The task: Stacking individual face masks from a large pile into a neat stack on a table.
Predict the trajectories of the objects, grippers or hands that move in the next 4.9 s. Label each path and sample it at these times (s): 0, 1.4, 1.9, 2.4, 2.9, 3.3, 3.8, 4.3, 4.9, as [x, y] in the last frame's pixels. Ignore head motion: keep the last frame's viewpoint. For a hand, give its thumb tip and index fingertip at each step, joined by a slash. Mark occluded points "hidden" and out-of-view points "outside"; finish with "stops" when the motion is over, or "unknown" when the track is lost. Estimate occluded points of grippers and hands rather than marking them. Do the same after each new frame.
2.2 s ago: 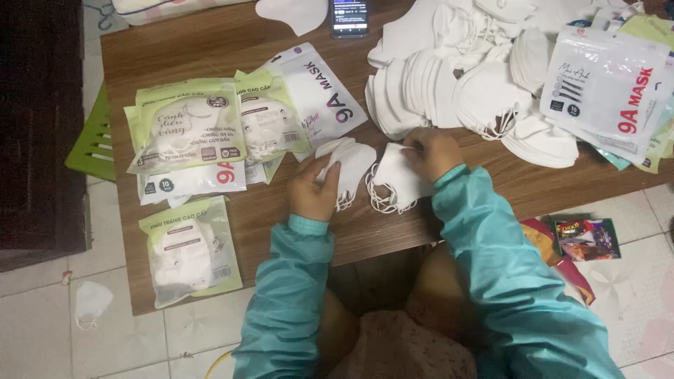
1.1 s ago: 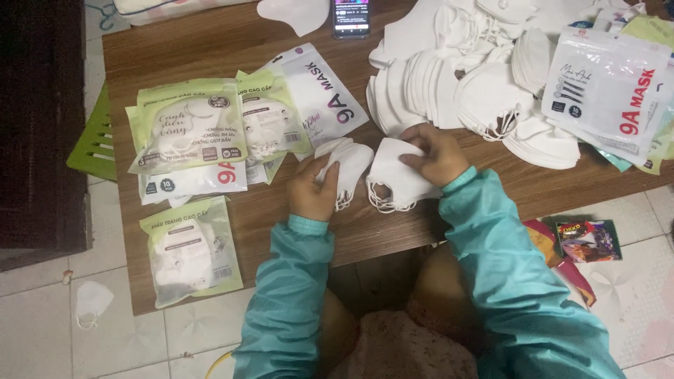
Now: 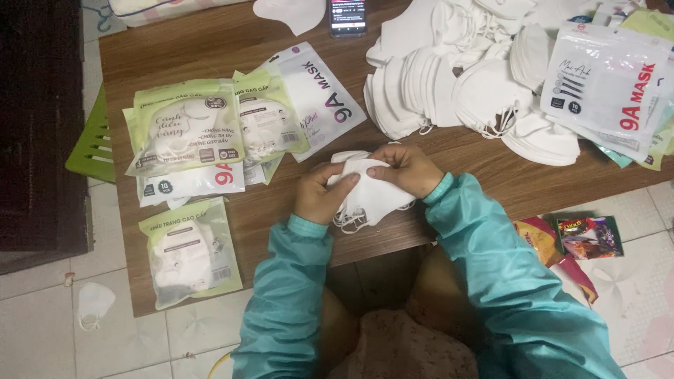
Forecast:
stack of white face masks: [352, 184] [343, 175] [350, 184] [355, 185] [349, 177] [351, 179] [355, 184] [360, 207] [369, 201]
white folded face mask: hidden [395, 180] [375, 190] [373, 189] hidden hidden hidden hidden hidden
white folded face mask: hidden hidden hidden hidden [399, 176] [402, 179] [423, 158] [430, 172] [425, 177]
left hand: [357, 178]/[352, 169] [333, 165]/[327, 160] [346, 174]/[344, 167] [350, 173]/[346, 168] [336, 166]/[329, 161] [335, 169]/[329, 164] [333, 172]/[326, 167] [331, 196]/[330, 191] [346, 185]/[345, 182]
right hand: [369, 175]/[368, 168] [401, 158]/[400, 148] [372, 171]/[371, 163] [367, 171]/[368, 164] [404, 168]/[409, 147] [405, 162]/[406, 153] [427, 137]/[423, 126] [431, 155]/[431, 140] [425, 163]/[426, 149]

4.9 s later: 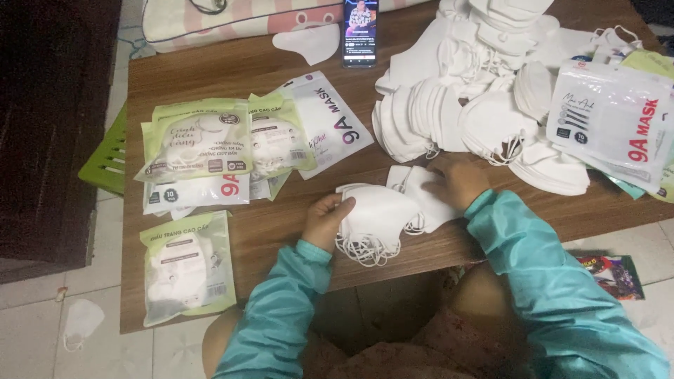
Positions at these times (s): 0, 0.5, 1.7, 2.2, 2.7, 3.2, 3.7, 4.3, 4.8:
stack of white face masks: [374, 217] [371, 216] [364, 212] [363, 203] [356, 192] [328, 181] [329, 186] [347, 197] [341, 196]
white folded face mask: [430, 198] [427, 201] [380, 211] hidden hidden hidden hidden hidden hidden
small bunch of white masks: hidden hidden hidden hidden hidden [359, 209] [382, 206] [410, 179] [399, 208]
left hand: [352, 200]/[352, 197] [350, 199]/[348, 200] [359, 186]/[355, 179] [351, 182]/[346, 179] [332, 169]/[330, 166] [294, 165]/[296, 159] [297, 171]/[299, 160] [327, 182]/[335, 173] [335, 176]/[333, 171]
right hand: [430, 185]/[431, 172] [432, 186]/[429, 174] [373, 181]/[369, 174] [366, 271]/[346, 238] [363, 251]/[362, 233] [357, 192]/[367, 174] [389, 204]/[394, 182] [441, 155]/[440, 145] [413, 158]/[412, 148]

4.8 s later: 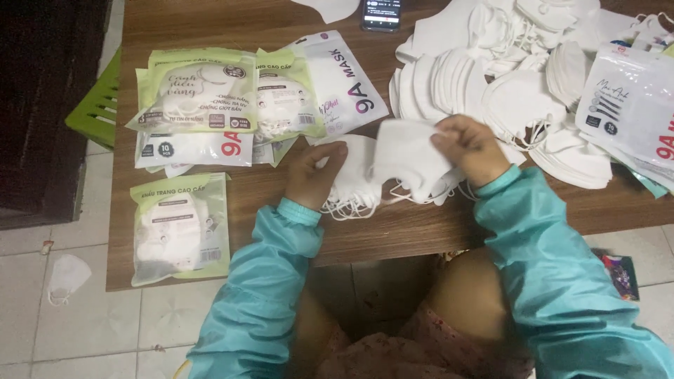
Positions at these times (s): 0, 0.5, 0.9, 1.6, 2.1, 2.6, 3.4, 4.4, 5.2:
stack of white face masks: [353, 174] [374, 179] [372, 180] [367, 179] [368, 185] [377, 187] [372, 185] [365, 181] [375, 189]
white folded face mask: [411, 155] [379, 174] hidden hidden hidden hidden hidden hidden hidden
white folded face mask: hidden hidden [433, 160] [439, 134] [394, 172] [385, 182] hidden hidden hidden
white folded face mask: hidden hidden hidden hidden hidden hidden [423, 175] [415, 169] [393, 186]
left hand: [348, 151]/[345, 146] [355, 159]/[354, 158] [351, 161]/[353, 164] [350, 160]/[349, 160] [359, 158]/[355, 161] [363, 160]/[356, 162] [357, 163]/[353, 165] [351, 155]/[357, 158] [367, 164]/[369, 162]
right hand: [435, 137]/[435, 126] [413, 153]/[412, 144] [443, 158]/[456, 129] [465, 114]/[466, 109] [416, 149]/[414, 145] [403, 157]/[400, 153] [430, 164]/[433, 154] [419, 146]/[420, 135] [400, 165]/[400, 157]

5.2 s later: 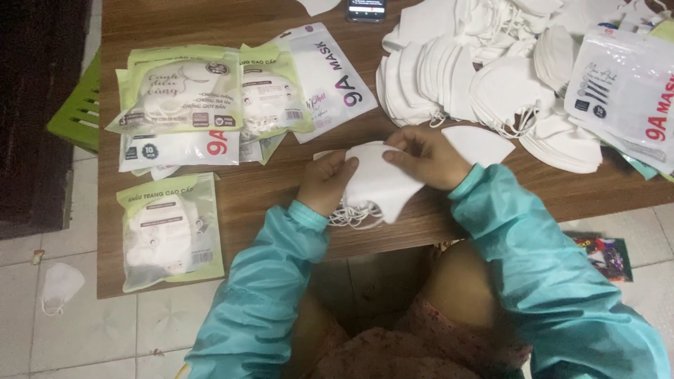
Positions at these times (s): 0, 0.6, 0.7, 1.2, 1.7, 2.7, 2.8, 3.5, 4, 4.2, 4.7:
stack of white face masks: [363, 184] [363, 174] [362, 173] [361, 175] [357, 177] [373, 191] [373, 191] [361, 170] stops
white folded face mask: [480, 145] [459, 155] [455, 157] [445, 159] [410, 153] [392, 189] [392, 189] hidden hidden hidden hidden
white folded face mask: hidden hidden hidden hidden hidden hidden hidden [461, 80] [426, 118] [428, 119] [419, 120]
left hand: [354, 159]/[356, 156] [333, 151]/[340, 150] [331, 151]/[339, 150] [333, 153]/[338, 152] [338, 153]/[343, 154] [361, 163]/[363, 158] [364, 165]/[366, 160] [334, 154]/[334, 142] stops
right hand: [387, 159]/[387, 151] [458, 155]/[469, 129] [451, 160]/[463, 129] [445, 154]/[452, 145] [417, 139]/[412, 114] [379, 178]/[385, 169] [377, 179]/[384, 170] [453, 112]/[461, 95] [434, 103]/[436, 81] [449, 123]/[442, 96] [425, 122]/[424, 112]

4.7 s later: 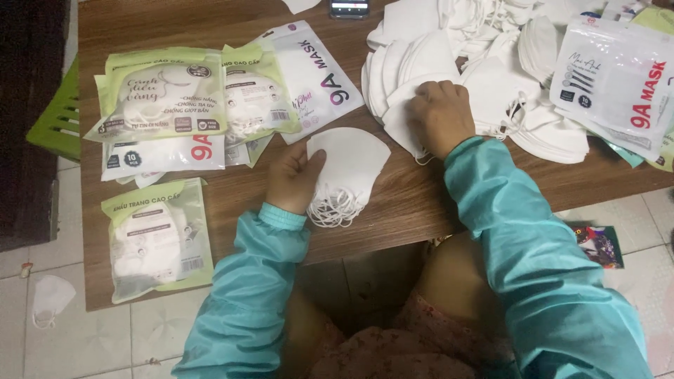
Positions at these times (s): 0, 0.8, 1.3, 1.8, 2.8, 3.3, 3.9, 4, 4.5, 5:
stack of white face masks: [347, 171] [343, 177] [353, 179] [357, 181] [354, 180] [357, 183] [357, 181] [356, 181] [355, 179] [347, 180]
white folded face mask: [409, 118] [406, 141] [363, 172] hidden hidden hidden hidden hidden hidden hidden
white folded face mask: hidden hidden [423, 100] [409, 120] [413, 127] [373, 182] hidden hidden hidden hidden
white folded face mask: hidden hidden hidden hidden hidden [424, 103] [413, 106] [412, 106] [414, 109] [388, 173]
left hand: [321, 152]/[322, 141] [334, 154]/[335, 148] [332, 155]/[332, 154] [332, 158]/[332, 159] [329, 155]/[327, 155] [333, 154]/[337, 156] [334, 161]/[334, 158] [334, 162]/[335, 159] [332, 151]/[332, 148] [334, 152]/[338, 149]
right hand: [414, 120]/[413, 110] [420, 126]/[421, 115] [382, 139]/[381, 134] [419, 123]/[415, 98] [434, 103]/[438, 92] [369, 162]/[368, 158] [413, 119]/[419, 67] [415, 121]/[423, 68] [422, 106]/[428, 98] [387, 155]/[384, 150]

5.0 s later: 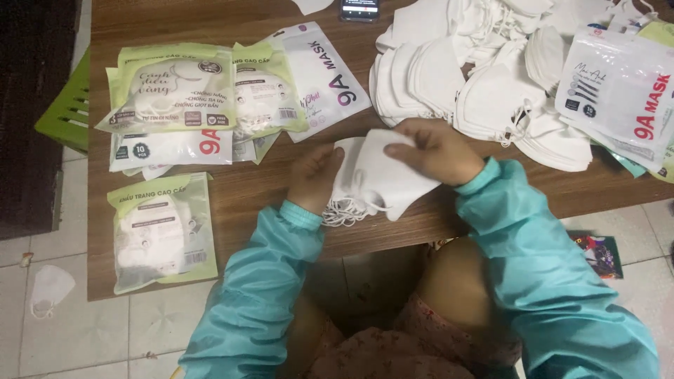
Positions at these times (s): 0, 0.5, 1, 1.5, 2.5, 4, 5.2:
stack of white face masks: [351, 179] [365, 182] [309, 130] [320, 140] [341, 158] [362, 185] [361, 179]
white folded face mask: [393, 172] [379, 181] hidden hidden hidden hidden hidden
bunch of white face masks: hidden hidden [344, 191] [377, 178] [431, 170] [445, 170] [426, 175]
left hand: [339, 150]/[342, 148] [357, 158]/[354, 150] [269, 128]/[265, 116] [281, 132]/[279, 122] [308, 141]/[310, 131] [348, 159]/[350, 152] [337, 156]/[341, 149]
right hand: [392, 155]/[388, 150] [370, 163]/[370, 158] [350, 155]/[347, 144] [359, 200]/[370, 188] [433, 142]/[429, 125] [371, 164]/[370, 151] [426, 161]/[425, 141]

